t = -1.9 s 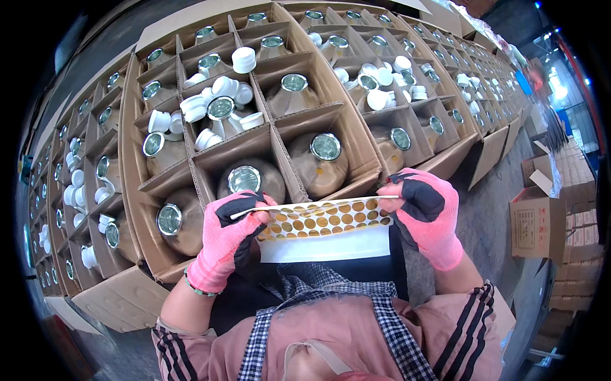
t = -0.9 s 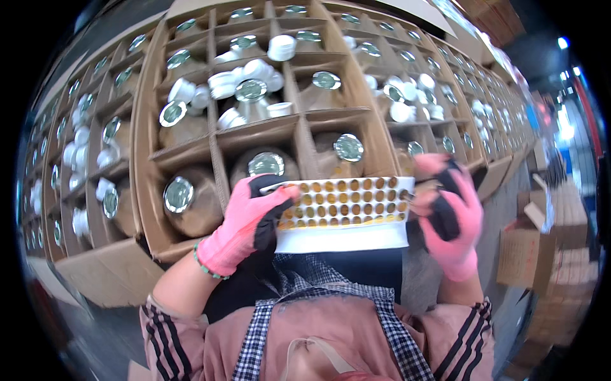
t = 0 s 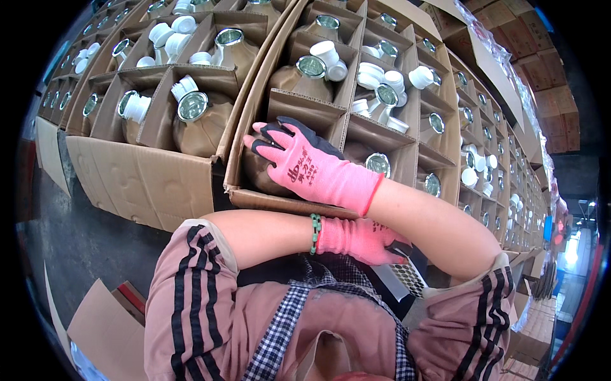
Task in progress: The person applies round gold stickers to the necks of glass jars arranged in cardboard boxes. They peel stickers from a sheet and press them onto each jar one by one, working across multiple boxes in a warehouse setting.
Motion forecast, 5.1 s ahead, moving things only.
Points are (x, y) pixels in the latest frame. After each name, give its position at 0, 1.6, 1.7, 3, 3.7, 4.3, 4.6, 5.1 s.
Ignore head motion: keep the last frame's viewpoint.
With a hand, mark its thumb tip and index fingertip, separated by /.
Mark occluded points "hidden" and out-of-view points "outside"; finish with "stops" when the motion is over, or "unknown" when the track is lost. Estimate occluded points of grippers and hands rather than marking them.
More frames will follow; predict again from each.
sheet of round gold stickers: (401, 278) (428, 226) (427, 226) (416, 228) (418, 221) (421, 222) (423, 219) (415, 233)
left hand: (398, 265)/(410, 241) (399, 196)/(395, 195) (398, 196)/(395, 196) (399, 201)/(389, 201) (400, 193)/(392, 194) (398, 192)/(390, 193) (401, 193)/(393, 193) (402, 208)/(392, 208)
right hand: (286, 176)/(285, 169) (467, 231)/(475, 223) (466, 233)/(474, 223) (422, 136)/(425, 131) (482, 192)/(487, 178) (458, 228)/(464, 220) (463, 226)/(468, 219) (428, 129)/(433, 126)

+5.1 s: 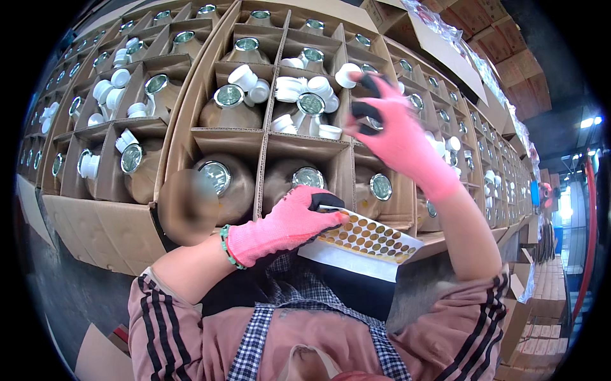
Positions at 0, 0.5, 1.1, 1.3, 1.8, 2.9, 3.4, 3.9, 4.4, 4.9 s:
sheet of round gold stickers: (365, 243) (364, 248) (364, 242) (362, 222) (364, 218) (368, 234) (367, 238) (367, 233) (367, 209) (363, 209)
left hand: (344, 219)/(336, 221) (350, 225)/(343, 224) (347, 216)/(335, 219) (338, 203)/(331, 206) (336, 195)/(331, 198) (349, 212)/(345, 210) (357, 218)/(353, 210) (350, 209)/(346, 208) (340, 194)/(335, 199) (332, 196)/(330, 193)
right hand: (356, 130)/(359, 124) (314, 130)/(313, 124) (320, 106)/(322, 90) (395, 151)/(401, 132) (403, 211)/(411, 202) (264, 114)/(263, 105) (235, 114)/(230, 108) (231, 78)/(233, 71) (407, 188)/(422, 156) (402, 207)/(412, 188)

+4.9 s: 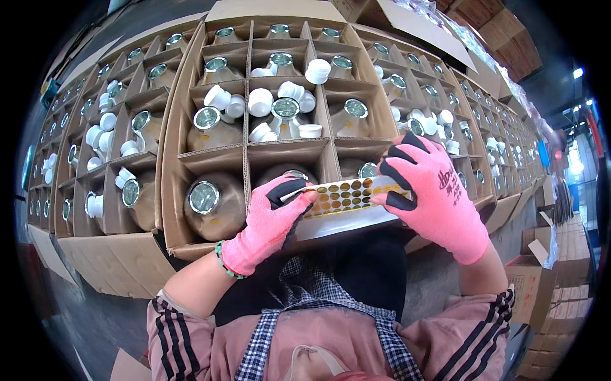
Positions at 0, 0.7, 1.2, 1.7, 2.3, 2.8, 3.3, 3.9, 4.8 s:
sheet of round gold stickers: (346, 203) (343, 206) (353, 208) (356, 207) (355, 208) (344, 206) (339, 204) (337, 205) (357, 212)
left hand: (314, 196)/(313, 192) (316, 200)/(315, 194) (315, 199)/(314, 197) (321, 199)/(318, 201) (320, 201)/(318, 201) (315, 198)/(313, 199) (317, 199)/(314, 195) (317, 199)/(316, 194) (327, 204)/(323, 203)
right hand: (385, 195)/(391, 172) (385, 192)/(383, 184) (391, 162)/(395, 150) (343, 74)/(348, 68) (340, 68)/(336, 57) (373, 193)/(381, 167) (367, 195)/(373, 186) (369, 197)/(372, 186) (297, 61)/(302, 56)

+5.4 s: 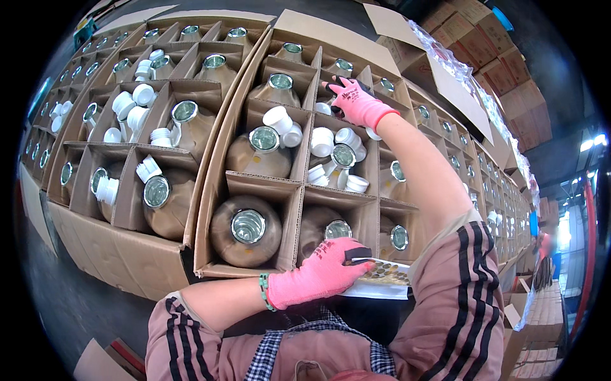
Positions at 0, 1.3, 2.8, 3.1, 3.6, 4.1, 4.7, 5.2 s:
sheet of round gold stickers: (384, 277) (378, 268) (378, 265) (377, 264) (394, 268) (392, 266) (377, 279) (390, 266)
left hand: (374, 269)/(363, 259) (367, 264)/(364, 255) (366, 255)/(362, 252) (366, 255)/(362, 251) (367, 254)/(363, 251) (380, 258)/(373, 252) (376, 260)/(376, 253) (376, 258)/(368, 256)
right hand: (346, 114)/(340, 110) (397, 268)/(404, 259) (402, 263)/(405, 254) (402, 263)/(403, 256) (417, 204)/(420, 193) (290, 94)/(292, 85) (278, 92)/(274, 83) (379, 144)/(390, 119)

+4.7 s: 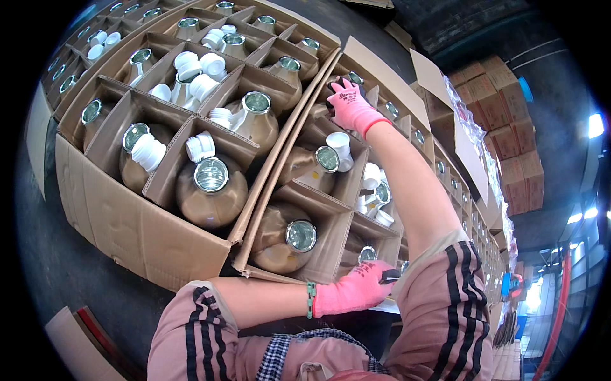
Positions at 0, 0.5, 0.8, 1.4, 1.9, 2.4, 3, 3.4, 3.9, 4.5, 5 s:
sheet of round gold stickers: (390, 301) (405, 291) (404, 292) (399, 253) (394, 243) (395, 248) (389, 233) (388, 234) (388, 225) (388, 223) (388, 220)
left hand: (393, 285)/(392, 280) (396, 283)/(388, 280) (388, 284)/(388, 277) (379, 233)/(383, 223) (384, 244)/(386, 225) (387, 231)/(383, 224) (377, 219)/(370, 206) (377, 214)/(370, 203) (377, 204)/(368, 204) stops
right hand: (335, 115)/(333, 105) (434, 200)/(446, 183) (420, 291)/(429, 283) (423, 263)/(432, 258) (405, 249)/(414, 247) (413, 249)/(420, 244) (413, 241)/(420, 234) (428, 228)/(436, 221) (420, 143)/(422, 143) (413, 139)/(412, 131) (438, 153)/(440, 151)

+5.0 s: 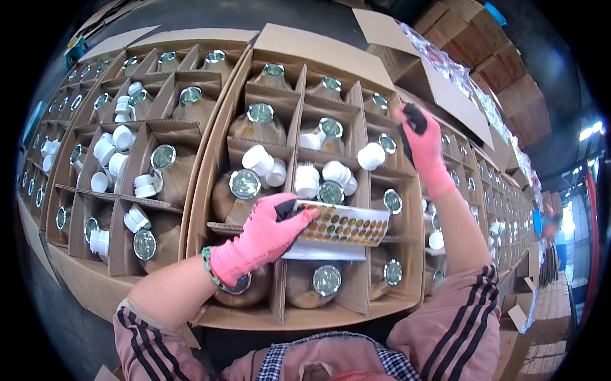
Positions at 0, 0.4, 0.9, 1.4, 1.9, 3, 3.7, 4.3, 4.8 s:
sheet of round gold stickers: (339, 230) (332, 231) (331, 230) (337, 219) (343, 220) (334, 217) (336, 225) (325, 218) (342, 215)
left hand: (316, 214)/(309, 215) (321, 215)/(320, 210) (321, 215)/(324, 207) (314, 205)/(313, 201) (318, 209)/(316, 202) (319, 200)/(321, 190) (320, 195)/(323, 192) stops
right hand: (395, 118)/(398, 113) (341, 221)/(351, 210) (350, 219)/(354, 209) (359, 120)/(366, 111) (331, 90)/(330, 84) (332, 200)/(345, 187) (339, 200)/(355, 197) (338, 199)/(340, 190) (310, 82)/(315, 76)

